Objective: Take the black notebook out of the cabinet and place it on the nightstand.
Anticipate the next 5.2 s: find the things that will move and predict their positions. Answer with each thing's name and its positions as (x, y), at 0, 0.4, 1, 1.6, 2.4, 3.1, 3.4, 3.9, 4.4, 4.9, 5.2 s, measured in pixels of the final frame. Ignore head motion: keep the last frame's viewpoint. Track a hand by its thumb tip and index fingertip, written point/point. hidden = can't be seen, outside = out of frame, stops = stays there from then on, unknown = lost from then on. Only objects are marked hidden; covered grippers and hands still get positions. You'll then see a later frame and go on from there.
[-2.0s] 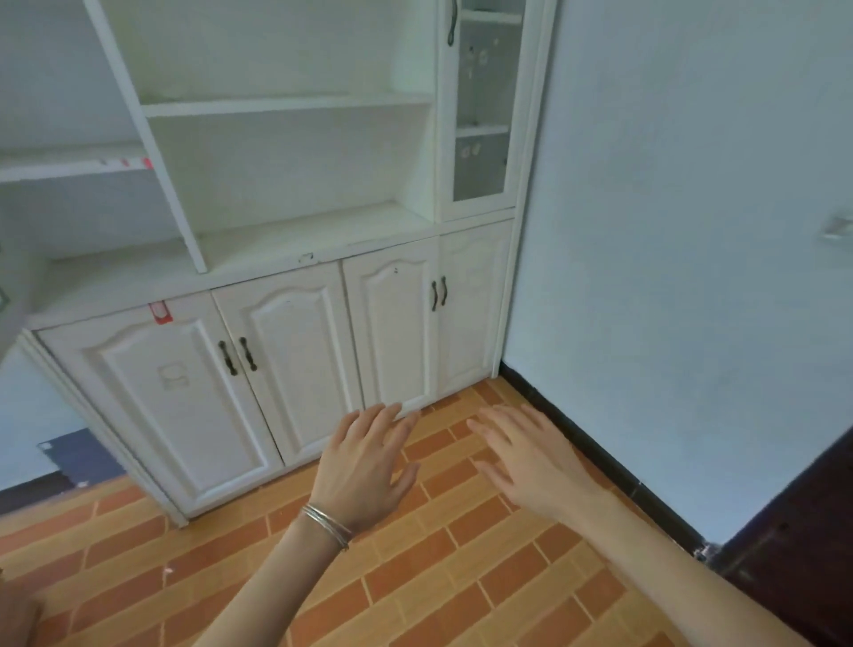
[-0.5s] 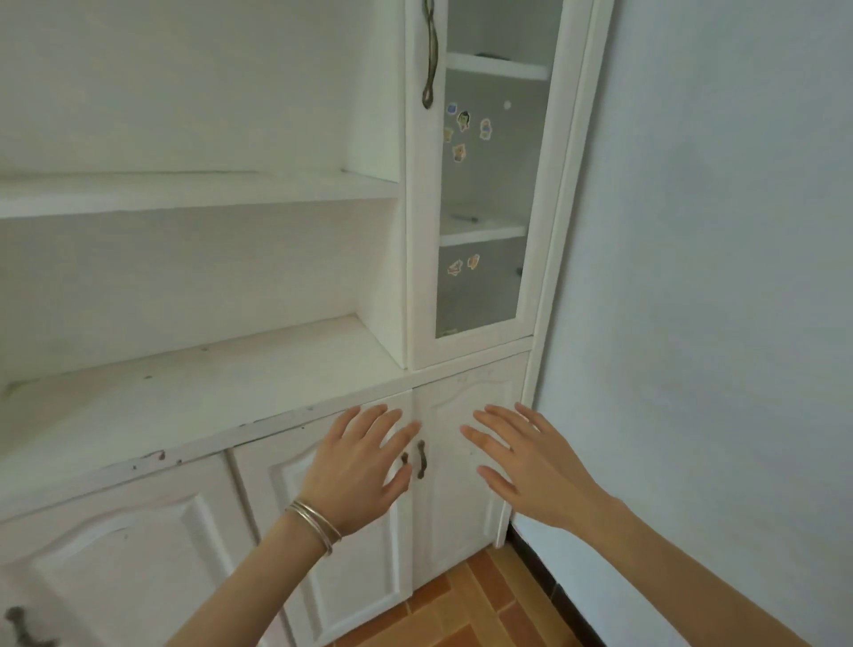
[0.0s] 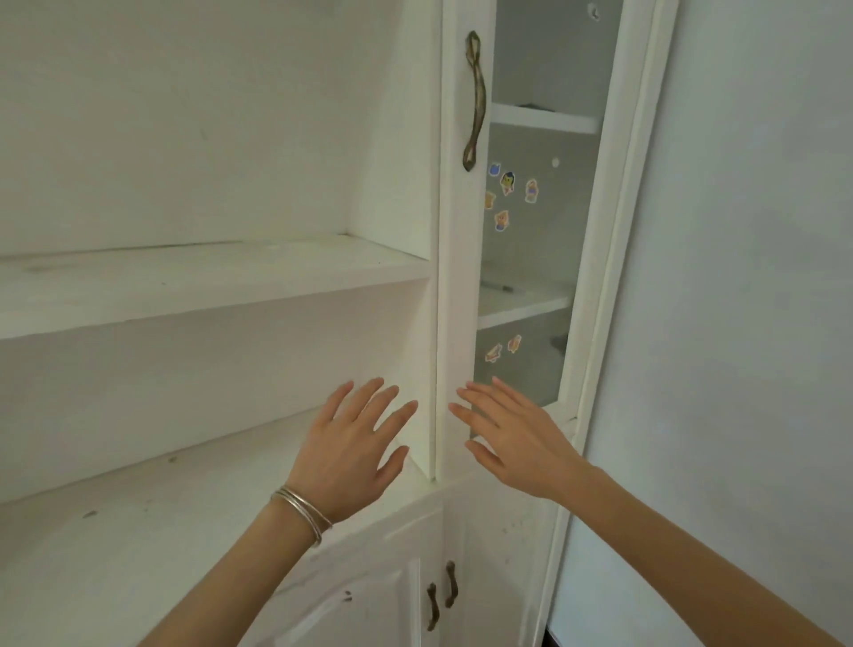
white-framed glass cabinet door: (540, 173) (540, 173) (539, 167) (618, 158) (759, 168) (777, 182) stops
small black notebook: (536, 107) (536, 107) (536, 107) (536, 107) (536, 107) (536, 107) (536, 107) (536, 107) (536, 107) (537, 107) (568, 104)
left hand: (402, 446)/(403, 409) (390, 310)/(389, 267) (368, 316)/(390, 254) (405, 335)/(420, 271) (586, 388)/(595, 339) (560, 413)/(564, 363) (500, 374)/(480, 348) (509, 279)/(498, 259) (522, 156)/(514, 124) (507, 144)/(500, 109) (505, 146)/(503, 106)
right hand: (467, 437)/(459, 406) (440, 317)/(431, 291) (452, 284)/(440, 265) (554, 299)/(572, 303) (820, 335)/(813, 309) (724, 367)/(705, 330) (610, 358)/(588, 332) (575, 276)/(562, 260) (565, 147)/(563, 111) (544, 119)/(541, 101) (585, 102)/(578, 98)

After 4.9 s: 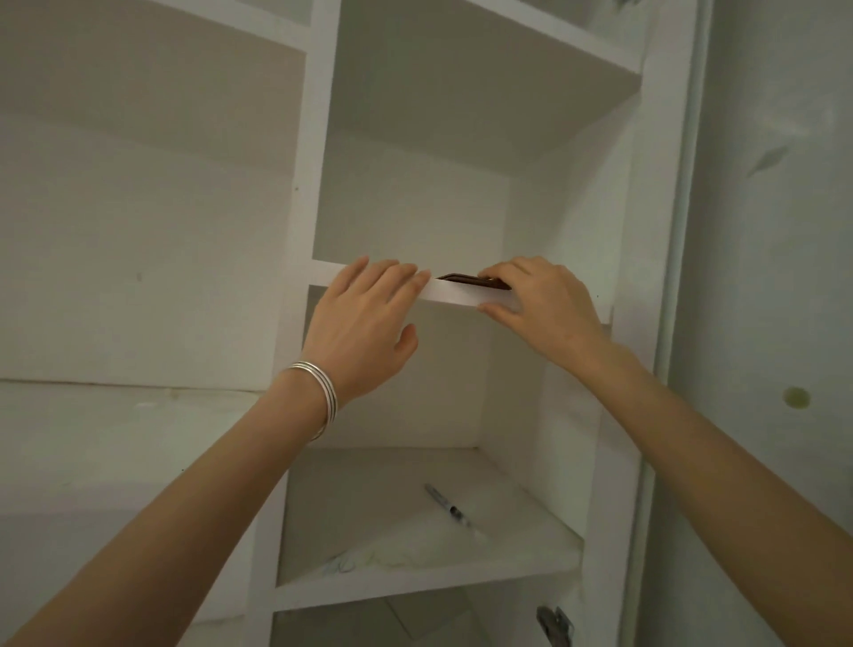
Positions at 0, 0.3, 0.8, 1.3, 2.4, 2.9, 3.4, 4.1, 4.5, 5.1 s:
small black notebook: (475, 280) (495, 280) (550, 623) hidden hidden hidden hidden hidden hidden hidden
left hand: (408, 324)/(413, 279) (397, 327)/(406, 275) (403, 620)/(441, 540) unknown
right hand: (484, 295)/(485, 273) (520, 280)/(513, 274) (607, 636)/(606, 603) unknown

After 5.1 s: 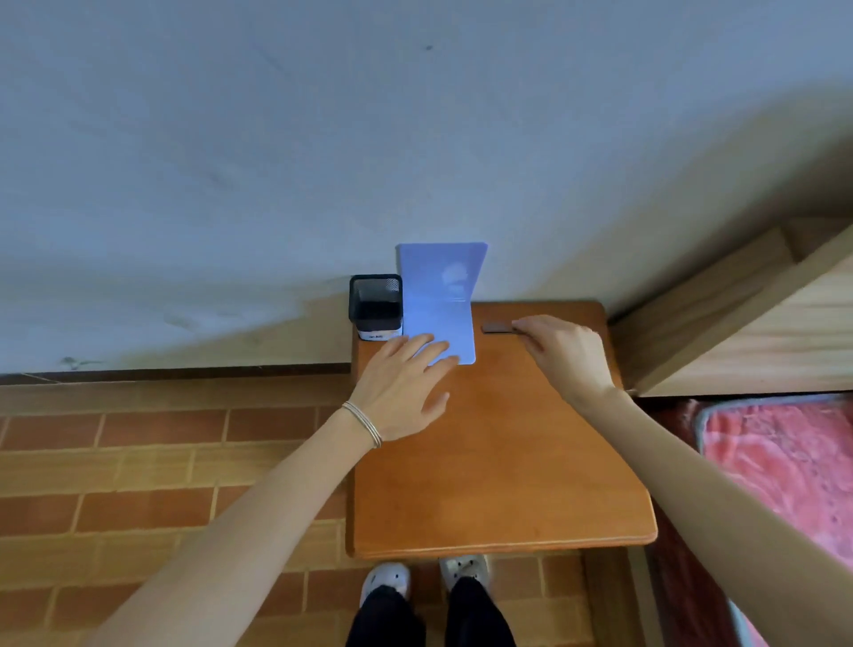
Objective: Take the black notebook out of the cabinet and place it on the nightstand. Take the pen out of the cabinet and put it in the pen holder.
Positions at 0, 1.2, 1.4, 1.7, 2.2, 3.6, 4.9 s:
left hand: (443, 391)/(445, 367) (457, 364)/(460, 338) (468, 330)/(464, 312) (422, 332)/(415, 263) unknown
right hand: (524, 337)/(515, 326) (495, 353)/(487, 328) (502, 322)/(497, 294) (559, 253)/(531, 188) unknown

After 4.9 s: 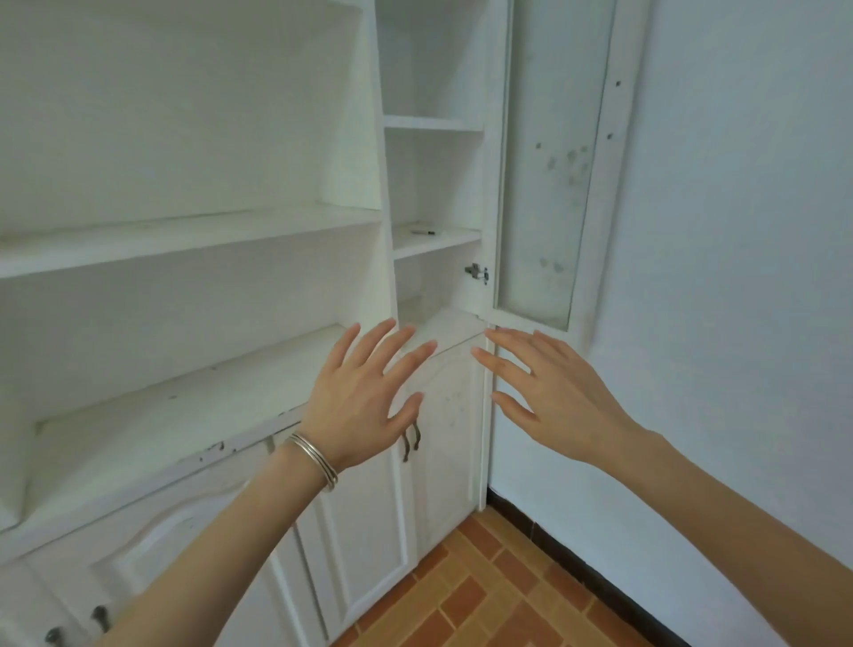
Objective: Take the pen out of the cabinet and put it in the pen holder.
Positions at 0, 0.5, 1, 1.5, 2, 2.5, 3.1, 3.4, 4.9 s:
white and black pen: (424, 232) (424, 232) (424, 232) (424, 232) (424, 232) (425, 238) (489, 255) (560, 301) hidden
left hand: (418, 391)/(424, 345) (453, 318)/(450, 295) (459, 284)/(453, 269) (441, 250)/(435, 237) (430, 263)/(427, 242) (426, 264)/(426, 240) (456, 266)/(460, 254) (520, 307)/(533, 297) unknown
right hand: (495, 387)/(482, 350) (514, 307)/(502, 292) (509, 272)/(498, 263) (470, 238)/(463, 233) (440, 231)/(438, 228) (445, 234)/(434, 227) (496, 253)/(495, 251) (570, 303)/(570, 304) unknown

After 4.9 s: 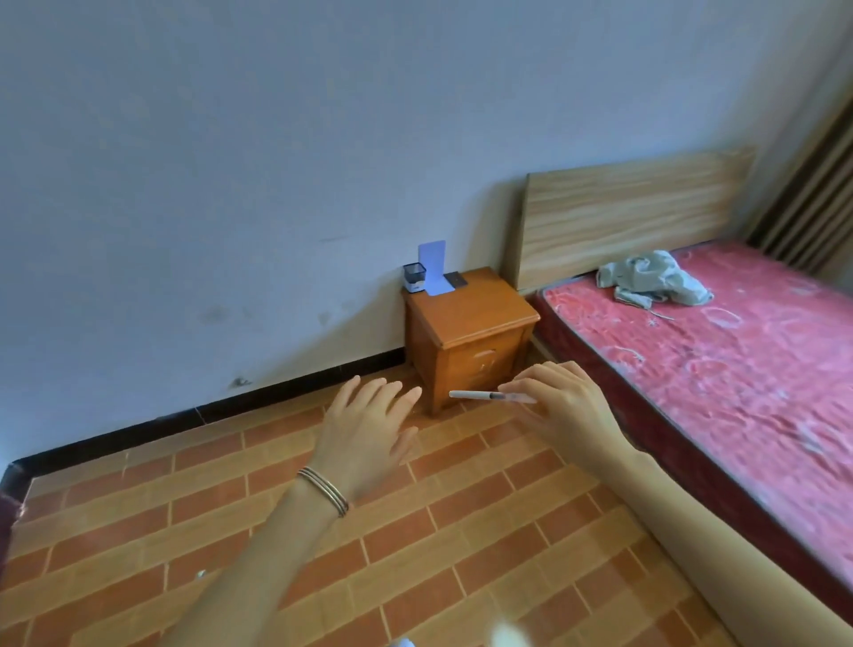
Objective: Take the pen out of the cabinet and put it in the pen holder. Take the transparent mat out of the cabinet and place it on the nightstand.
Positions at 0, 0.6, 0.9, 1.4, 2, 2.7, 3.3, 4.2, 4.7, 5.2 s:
white and black pen: (489, 396) (453, 251) (456, 206) (431, 196) (413, 238) (413, 214) hidden hidden hidden hidden
left hand: (410, 429)/(408, 403) (400, 286)/(402, 276) (409, 232)/(408, 227) (395, 214)/(397, 214) (390, 247)/(394, 249) (408, 207)/(411, 209) (472, 187)/(487, 187) (376, 401)/(394, 438) outside unknown
right hand: (508, 399)/(504, 393) (469, 264)/(465, 263) (469, 224)/(466, 217) (441, 213)/(440, 209) (421, 250)/(420, 249) (434, 226)/(435, 218) (492, 214)/(506, 201) (308, 443)/(330, 479) outside unknown

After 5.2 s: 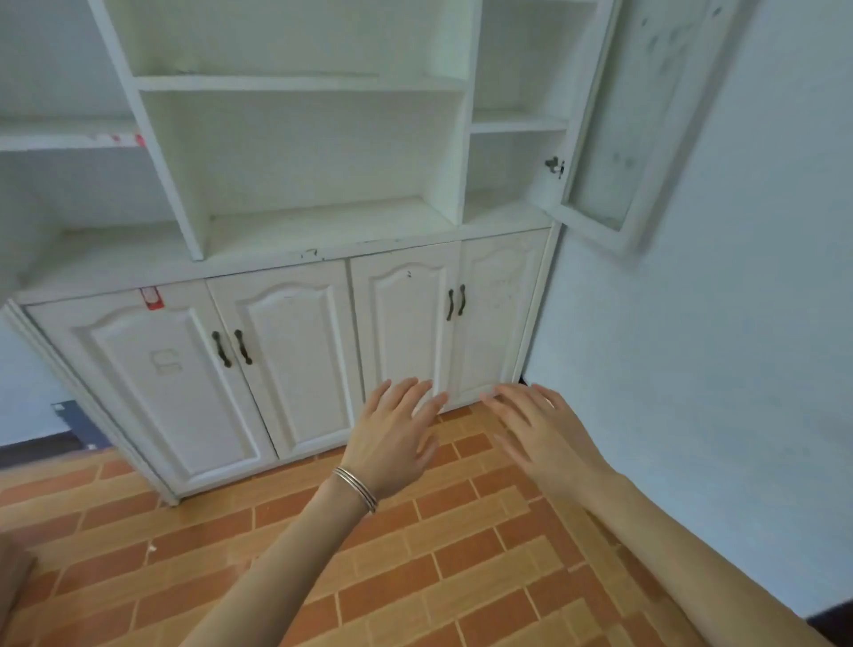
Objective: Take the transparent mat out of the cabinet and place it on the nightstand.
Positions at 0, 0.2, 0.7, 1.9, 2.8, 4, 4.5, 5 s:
transparent plastic mat: hidden hidden (486, 198) (486, 198) (503, 204) (482, 266) (423, 350) outside
left hand: (434, 435)/(438, 401) (438, 382)/(442, 356) (492, 267)/(492, 253) (495, 190)/(494, 183) (487, 198)/(489, 187) (474, 249)/(454, 242) (455, 327)/(452, 339) (468, 604)/(463, 622)
right hand: (496, 428)/(488, 398) (495, 374)/(488, 349) (533, 269)/(524, 256) (516, 188)/(513, 172) (519, 191)/(519, 189) (524, 223)/(524, 228) (457, 292)/(459, 293) (468, 566)/(452, 565)

